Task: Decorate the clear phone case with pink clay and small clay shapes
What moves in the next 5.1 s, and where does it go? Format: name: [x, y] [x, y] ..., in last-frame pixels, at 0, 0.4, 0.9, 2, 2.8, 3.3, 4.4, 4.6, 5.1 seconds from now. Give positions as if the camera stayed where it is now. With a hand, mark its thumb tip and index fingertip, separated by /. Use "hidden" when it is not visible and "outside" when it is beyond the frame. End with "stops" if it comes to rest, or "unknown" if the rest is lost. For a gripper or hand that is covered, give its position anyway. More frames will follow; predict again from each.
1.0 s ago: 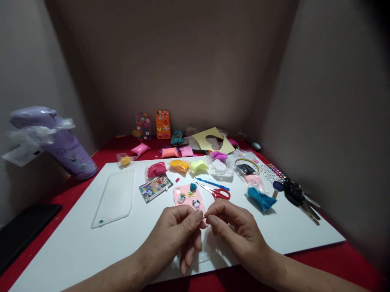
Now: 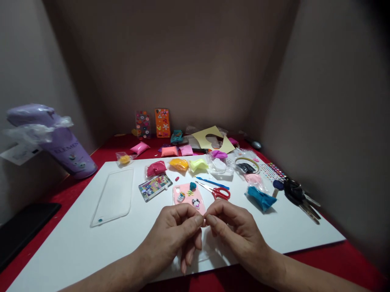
left hand: [207, 215]/[202, 230] [205, 212]/[206, 234] [201, 205]/[204, 229] [208, 224]/[204, 230] [206, 221]/[202, 231] [202, 213]/[202, 223] [205, 217]/[199, 226] [208, 218]/[199, 226] [205, 216]/[198, 225]
right hand: [210, 215]/[208, 226] [210, 215]/[209, 228] [211, 212]/[211, 226] [208, 215]/[213, 234] [208, 218]/[207, 225] [212, 214]/[211, 223] [212, 212]/[207, 217] [211, 214]/[204, 210] [209, 217]/[208, 224]

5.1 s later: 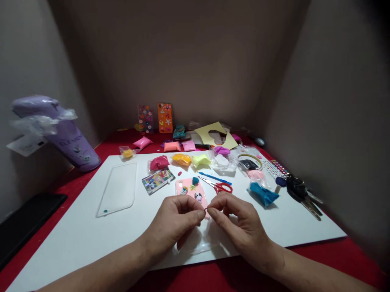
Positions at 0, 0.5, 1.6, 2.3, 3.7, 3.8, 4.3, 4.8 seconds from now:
thin black clay strip: [206, 210] [204, 198] [197, 193] stops
left hand: [208, 210]/[201, 218] [193, 192]/[194, 196] [189, 200]/[194, 206] [190, 200]/[194, 206] [188, 195]/[193, 202] stops
right hand: [212, 210]/[211, 217] [210, 195]/[213, 202] [206, 191]/[206, 195] [211, 191]/[210, 193] [204, 187]/[197, 189] stops

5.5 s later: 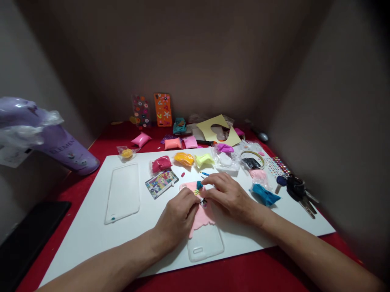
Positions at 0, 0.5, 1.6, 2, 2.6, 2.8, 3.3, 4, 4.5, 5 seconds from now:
right hand: [210, 194]/[204, 195] [210, 194]/[204, 196] [210, 196]/[203, 196] [211, 198]/[203, 196] [212, 201]/[205, 202] [212, 201]/[205, 202] [212, 202]/[205, 203] [213, 202]/[206, 204] [213, 203]/[207, 205] [214, 207]/[210, 206]

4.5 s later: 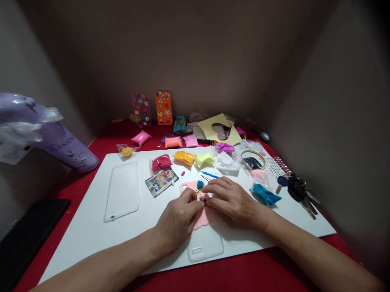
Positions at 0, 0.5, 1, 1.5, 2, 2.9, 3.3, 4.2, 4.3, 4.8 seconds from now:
right hand: [213, 203]/[207, 205] [214, 206]/[210, 205] [212, 206]/[211, 207] stops

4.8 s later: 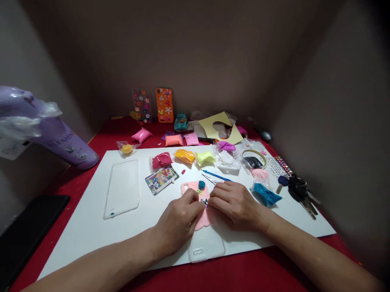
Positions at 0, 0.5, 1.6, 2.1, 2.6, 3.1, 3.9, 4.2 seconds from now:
small red-handled scissors: [210, 180] [210, 180] [210, 180] [210, 180] [210, 180] [219, 188] [238, 210] [236, 211]
right hand: [213, 204]/[213, 207] [214, 203]/[214, 208] [215, 204]/[214, 207] [221, 218]/[217, 209] [239, 179]/[238, 182] [233, 193]/[228, 196] [252, 218]/[241, 216] [251, 215]/[241, 217]

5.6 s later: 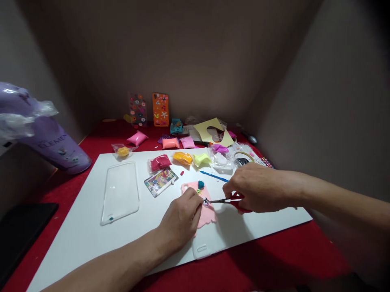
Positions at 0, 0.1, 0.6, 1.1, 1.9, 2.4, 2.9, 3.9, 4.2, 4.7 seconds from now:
thin black clay strip: [208, 201] [208, 201] [208, 201] [208, 201] [208, 201] [208, 201] [208, 201] [210, 201] [212, 199] [217, 204]
small red-handled scissors: [232, 200] [231, 200] [229, 201] [228, 201] [227, 202] [228, 201] [234, 195] [226, 181] stops
right hand: [241, 198]/[241, 205] [241, 199]/[240, 205] [240, 199]/[239, 205] [242, 200]/[240, 205] [240, 199]/[239, 205] [241, 197]/[240, 204] [247, 194]/[246, 202] [219, 201]/[216, 205] [221, 199]/[219, 203] [226, 191]/[224, 194]

